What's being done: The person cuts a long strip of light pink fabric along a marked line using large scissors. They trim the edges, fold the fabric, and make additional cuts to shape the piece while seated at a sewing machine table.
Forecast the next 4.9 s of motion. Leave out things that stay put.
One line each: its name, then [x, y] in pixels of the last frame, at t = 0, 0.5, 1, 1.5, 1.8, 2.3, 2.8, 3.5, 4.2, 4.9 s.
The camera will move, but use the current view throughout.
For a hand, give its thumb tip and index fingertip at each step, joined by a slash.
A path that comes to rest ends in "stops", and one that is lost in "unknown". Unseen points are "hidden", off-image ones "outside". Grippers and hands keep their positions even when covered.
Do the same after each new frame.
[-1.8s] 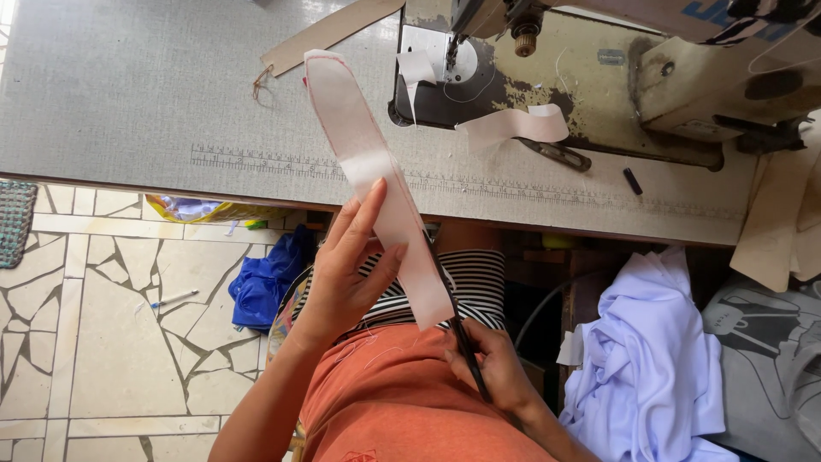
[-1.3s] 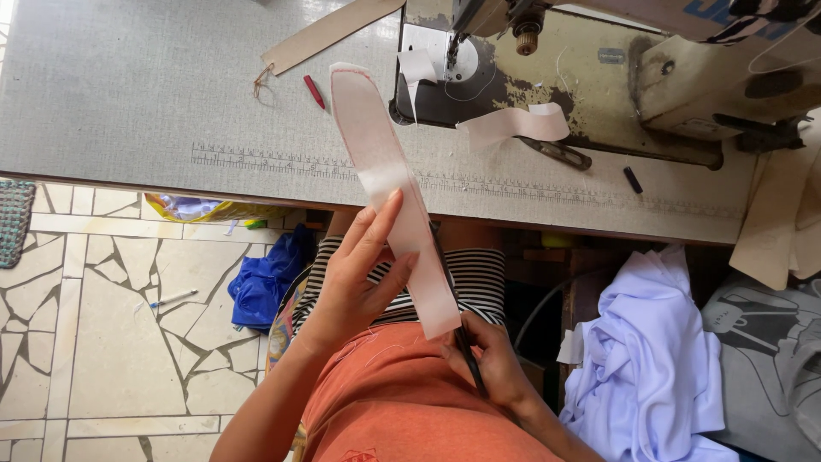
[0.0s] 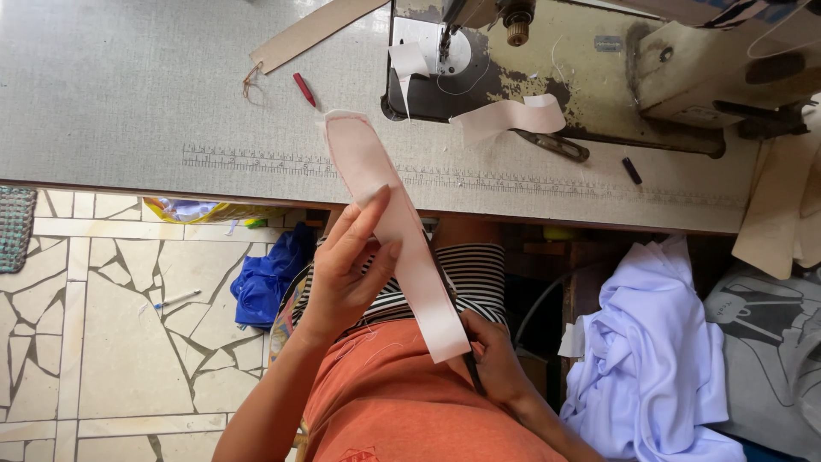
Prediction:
long light pink fabric strip with red outline: [396, 234] [396, 234] [412, 249] [378, 182] [317, 192] [240, 219] [58, 274] outside outside [177, 237]
large black scissors: [455, 308] [452, 308] [453, 294] [435, 227] [587, 165] [630, 131] [626, 137] stops
curled pink fabric offcut: [509, 117] [509, 117] [509, 117] [509, 117] [509, 117] [509, 117] [494, 125] [423, 179] [288, 323] hidden
small white pointed fabric scrap: [407, 63] [407, 63] [407, 63] [407, 63] [407, 63] [407, 63] [407, 63] [388, 102] [211, 301] hidden
left hand: [397, 247]/[387, 198] [397, 248]/[386, 199] [407, 254]/[403, 209] [369, 188]/[352, 130] [307, 197]/[283, 148] [231, 222]/[198, 188] [76, 282]/[1, 270] outside outside [164, 230]/[142, 218]
right hand: [439, 345]/[456, 345] [451, 352]/[441, 343] [448, 333]/[438, 333] [418, 285]/[432, 277] [564, 198]/[579, 206] [604, 171]/[641, 177] [475, 135]/[456, 101] [375, 108]/[371, 91] [209, 290]/[211, 286] [210, 295]/[203, 247]

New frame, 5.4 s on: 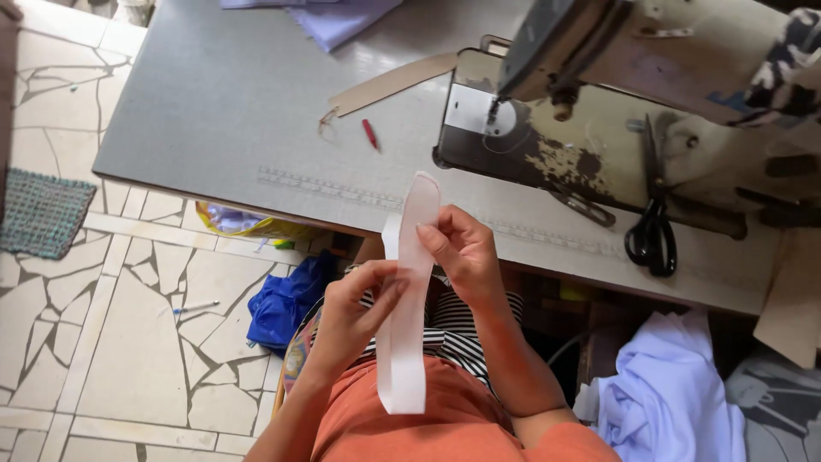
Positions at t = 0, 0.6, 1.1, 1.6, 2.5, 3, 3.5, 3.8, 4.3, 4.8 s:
long light pink fabric strip with red outline: [408, 293] [408, 286] [393, 301] [392, 292] [401, 295] [406, 295] [423, 311] [423, 316] [424, 320] [422, 237]
left hand: [408, 285]/[409, 269] [394, 288]/[358, 241] [366, 242]/[355, 202] [363, 234]/[369, 218] [367, 232]/[389, 227] [374, 229]/[398, 230] [439, 244]/[459, 258] [467, 268]/[469, 275] [464, 271]/[465, 297] [387, 203]/[411, 186]
right hand: [421, 227]/[423, 238] [420, 287]/[416, 246] [391, 330]/[393, 327] [418, 345]/[423, 353] [425, 349]/[436, 362] [424, 352]/[436, 365] [496, 259]/[486, 248] [479, 244]/[478, 246] [489, 243]/[484, 243] [512, 216]/[510, 216]

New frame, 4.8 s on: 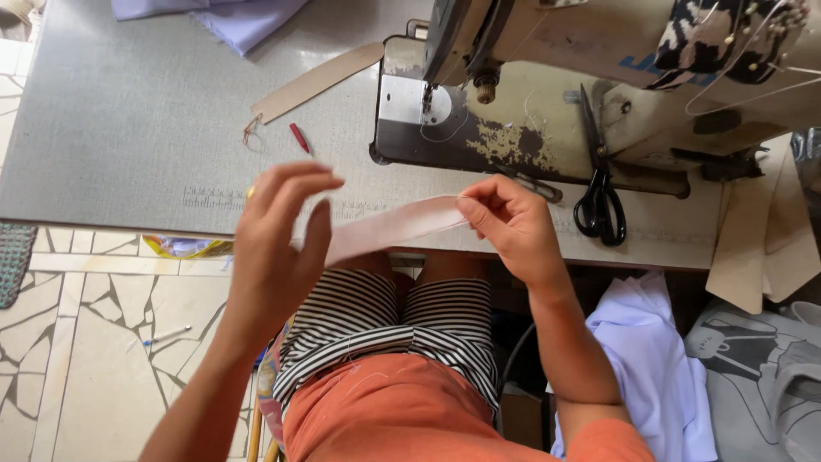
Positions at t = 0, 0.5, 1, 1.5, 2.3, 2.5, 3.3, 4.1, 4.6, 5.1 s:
long light pink fabric strip with red outline: [372, 232] [329, 206] [329, 210] [335, 213] [345, 218] [330, 208] [324, 197] [309, 214] [326, 223] [316, 226]
left hand: [318, 202]/[342, 181] [386, 220]/[394, 213] [383, 221]/[388, 215] [384, 226]/[386, 220] [369, 226]/[373, 218] [311, 207]/[318, 203] [261, 185]/[264, 186] [241, 208]/[242, 207] [346, 232]/[351, 210] [334, 232]/[338, 227]
right hand: [463, 203]/[462, 202] [440, 213]/[426, 214] [429, 221]/[425, 230] [428, 230]/[427, 240] [432, 239]/[431, 245] [454, 234]/[451, 237] [441, 211]/[442, 218] [447, 224]/[444, 235] [448, 229]/[445, 240] [452, 235]/[449, 244]

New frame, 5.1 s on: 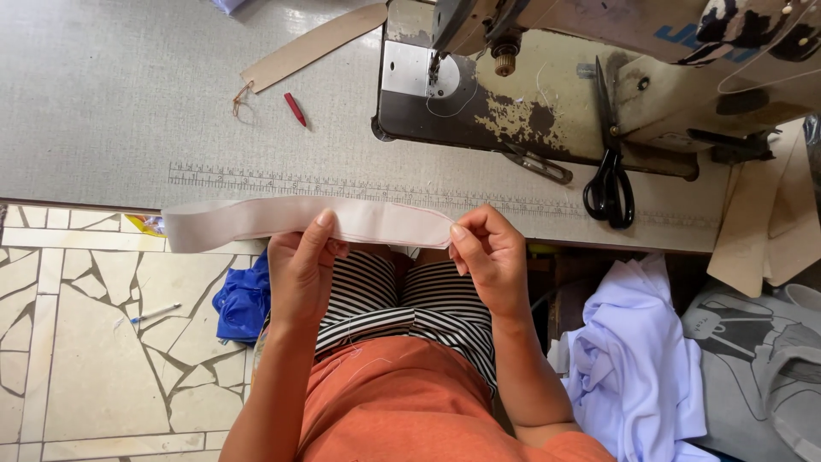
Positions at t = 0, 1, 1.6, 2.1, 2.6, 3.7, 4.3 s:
long light pink fabric strip with red outline: [308, 216] [360, 225] [391, 266] [399, 272] [386, 290] [377, 267] [419, 254]
large black scissors: [609, 149] [609, 149] [609, 149] [609, 149] [609, 149] [621, 175] [460, 290]
left hand: [327, 221]/[331, 215] [387, 259]/[399, 263] [422, 259]/[419, 250] [414, 246]/[415, 248] [424, 273]/[434, 260] [395, 226]/[396, 252] [431, 242]/[428, 261]
right hand: [456, 228]/[453, 236] [459, 218]/[455, 227] [445, 253]/[448, 259] [436, 249]/[437, 250] [440, 243]/[439, 249] [620, 231]/[628, 219] [433, 344]/[447, 344]

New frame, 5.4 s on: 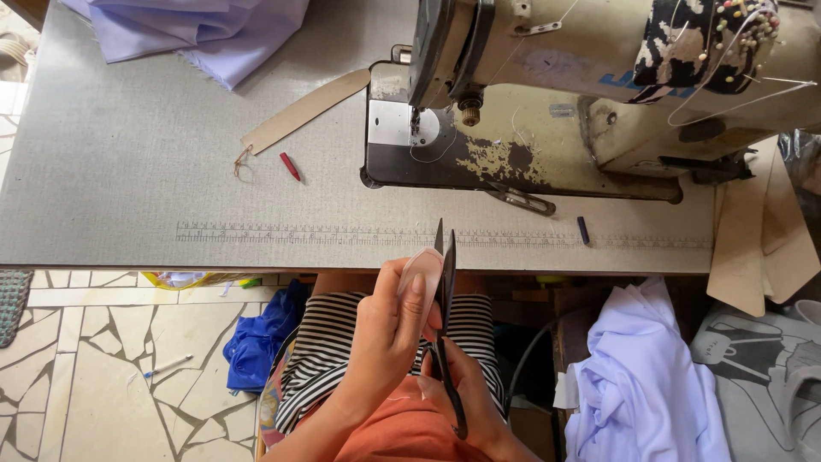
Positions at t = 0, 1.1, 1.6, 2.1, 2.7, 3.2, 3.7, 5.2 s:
long light pink fabric strip with red outline: [413, 295] [365, 273] [353, 237] [344, 251] [343, 253] [357, 279] [348, 248] [327, 230]
large black scissors: [444, 327] [458, 288] [462, 251] [460, 255] [462, 258] [439, 182] [454, 182] [436, 321]
left hand: [420, 283]/[430, 274] [395, 233]/[401, 236] [390, 190]/[413, 179] [389, 203]/[418, 192] [388, 207]/[418, 199] [415, 256]/[408, 275] [321, 266]/[323, 265] [365, 247]/[376, 243]
right hand: [417, 376]/[424, 374] [451, 337]/[467, 337] [457, 303]/[472, 307] [457, 305]/[471, 306] [472, 312]/[478, 311] [438, 250]/[442, 245] [445, 246]/[448, 249] [429, 368]/[441, 368]

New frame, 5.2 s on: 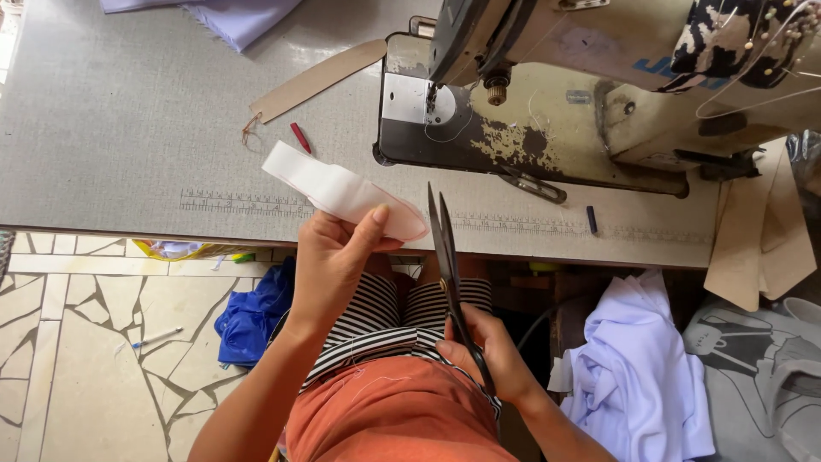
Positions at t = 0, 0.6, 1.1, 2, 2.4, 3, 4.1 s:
long light pink fabric strip with red outline: [346, 195] [351, 198] [353, 194] [372, 199] [371, 202] [368, 202] [219, 168]
large black scissors: [453, 293] [450, 298] [453, 299] [457, 302] [455, 303] [465, 280] [576, 144]
left hand: [386, 214]/[395, 212] [388, 219]/[395, 219] [388, 221]/[389, 213] [406, 236]/[405, 237] [402, 236]/[406, 233] [397, 235]/[400, 229] [270, 214]/[251, 186]
right hand: [437, 341]/[449, 342] [437, 347]/[451, 349] [449, 342]/[460, 351] [454, 348]/[470, 354] [459, 346]/[469, 354] [459, 337]/[469, 345] [372, 168]/[365, 158]

